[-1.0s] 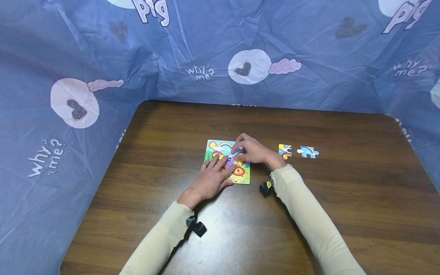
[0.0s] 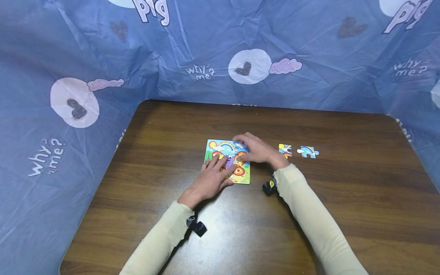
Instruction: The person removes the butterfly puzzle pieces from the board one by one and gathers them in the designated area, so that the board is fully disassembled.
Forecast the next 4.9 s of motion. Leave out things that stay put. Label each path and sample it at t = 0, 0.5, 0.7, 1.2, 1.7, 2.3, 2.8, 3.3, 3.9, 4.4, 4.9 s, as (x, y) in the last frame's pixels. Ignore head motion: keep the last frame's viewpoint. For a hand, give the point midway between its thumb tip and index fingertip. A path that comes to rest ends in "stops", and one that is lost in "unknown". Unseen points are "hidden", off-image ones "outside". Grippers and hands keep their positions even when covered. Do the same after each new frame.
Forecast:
blue corner puzzle piece with cloud and wing tip: (241, 150) (242, 149) (243, 148) (251, 145) (267, 144) (285, 145) (303, 145) (317, 148) (326, 150) (331, 153) (332, 154)
right hand: (232, 150) (235, 150) (235, 149) (243, 146) (258, 145) (275, 145) (292, 146) (306, 148) (314, 151) (319, 153) (321, 154)

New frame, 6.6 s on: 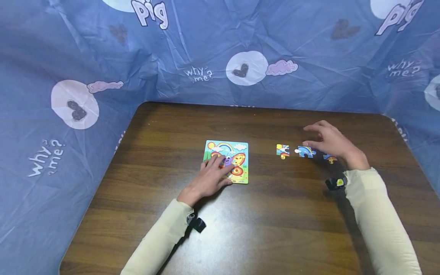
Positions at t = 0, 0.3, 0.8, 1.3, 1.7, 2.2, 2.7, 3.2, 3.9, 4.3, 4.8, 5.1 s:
left hand: (231, 172) (230, 171) (223, 176) (220, 179) stops
right hand: (297, 137) (276, 133) (234, 141) (217, 150) (216, 154) (214, 158) stops

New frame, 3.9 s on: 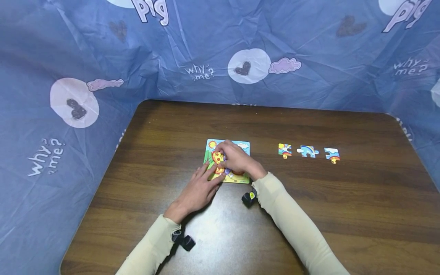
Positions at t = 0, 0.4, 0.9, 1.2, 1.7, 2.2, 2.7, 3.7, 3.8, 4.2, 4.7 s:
green edge puzzle piece with yellow spotted wing: (215, 157) (215, 157) (215, 157) (216, 157) (218, 153) (228, 150) (242, 149) (268, 157) (271, 158) (278, 163) (285, 167)
right hand: (215, 158) (214, 159) (214, 158) (214, 157) (217, 153) (225, 150) (238, 150) (264, 157) (266, 158) (274, 162) (280, 166)

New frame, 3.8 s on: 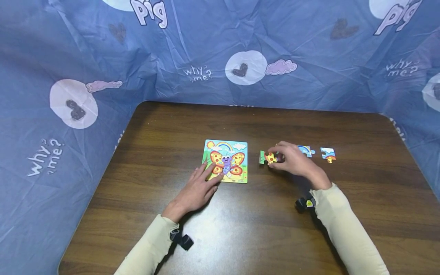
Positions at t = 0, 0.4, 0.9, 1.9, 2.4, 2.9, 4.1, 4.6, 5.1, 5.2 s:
green edge puzzle piece with yellow spotted wing: (268, 157) (275, 162) (282, 166) (283, 169) stops
right hand: (264, 157) (271, 162) (277, 166) (278, 168) (279, 168) (278, 168) (258, 148) (234, 148) (224, 152) (223, 152)

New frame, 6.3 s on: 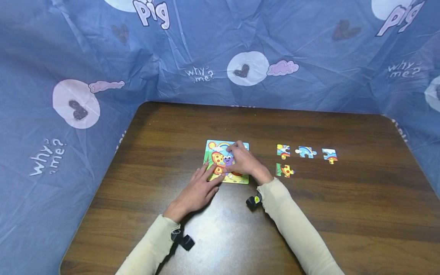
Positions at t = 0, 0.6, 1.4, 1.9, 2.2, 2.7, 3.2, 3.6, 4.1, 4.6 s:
puzzle piece with purple butterfly face: (228, 159) (228, 158) (228, 158) (228, 158) (230, 155) (241, 153) (260, 154) (272, 156) (291, 160) (307, 165)
right hand: (222, 159) (222, 158) (223, 156) (224, 154) (228, 153) (240, 151) (257, 151) (268, 153) (286, 157) (302, 162)

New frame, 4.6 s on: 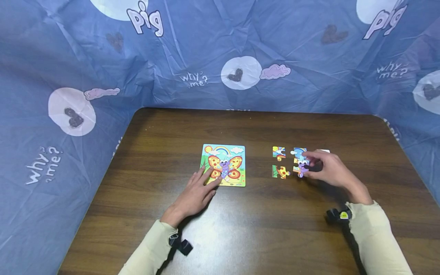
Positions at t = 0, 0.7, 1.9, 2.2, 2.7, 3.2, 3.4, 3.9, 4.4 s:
puzzle piece with purple butterfly face: (302, 166) (307, 173) stops
right hand: (297, 163) (302, 170) (302, 172) (302, 172) (302, 170) (295, 159) (284, 155) (255, 151) (235, 157)

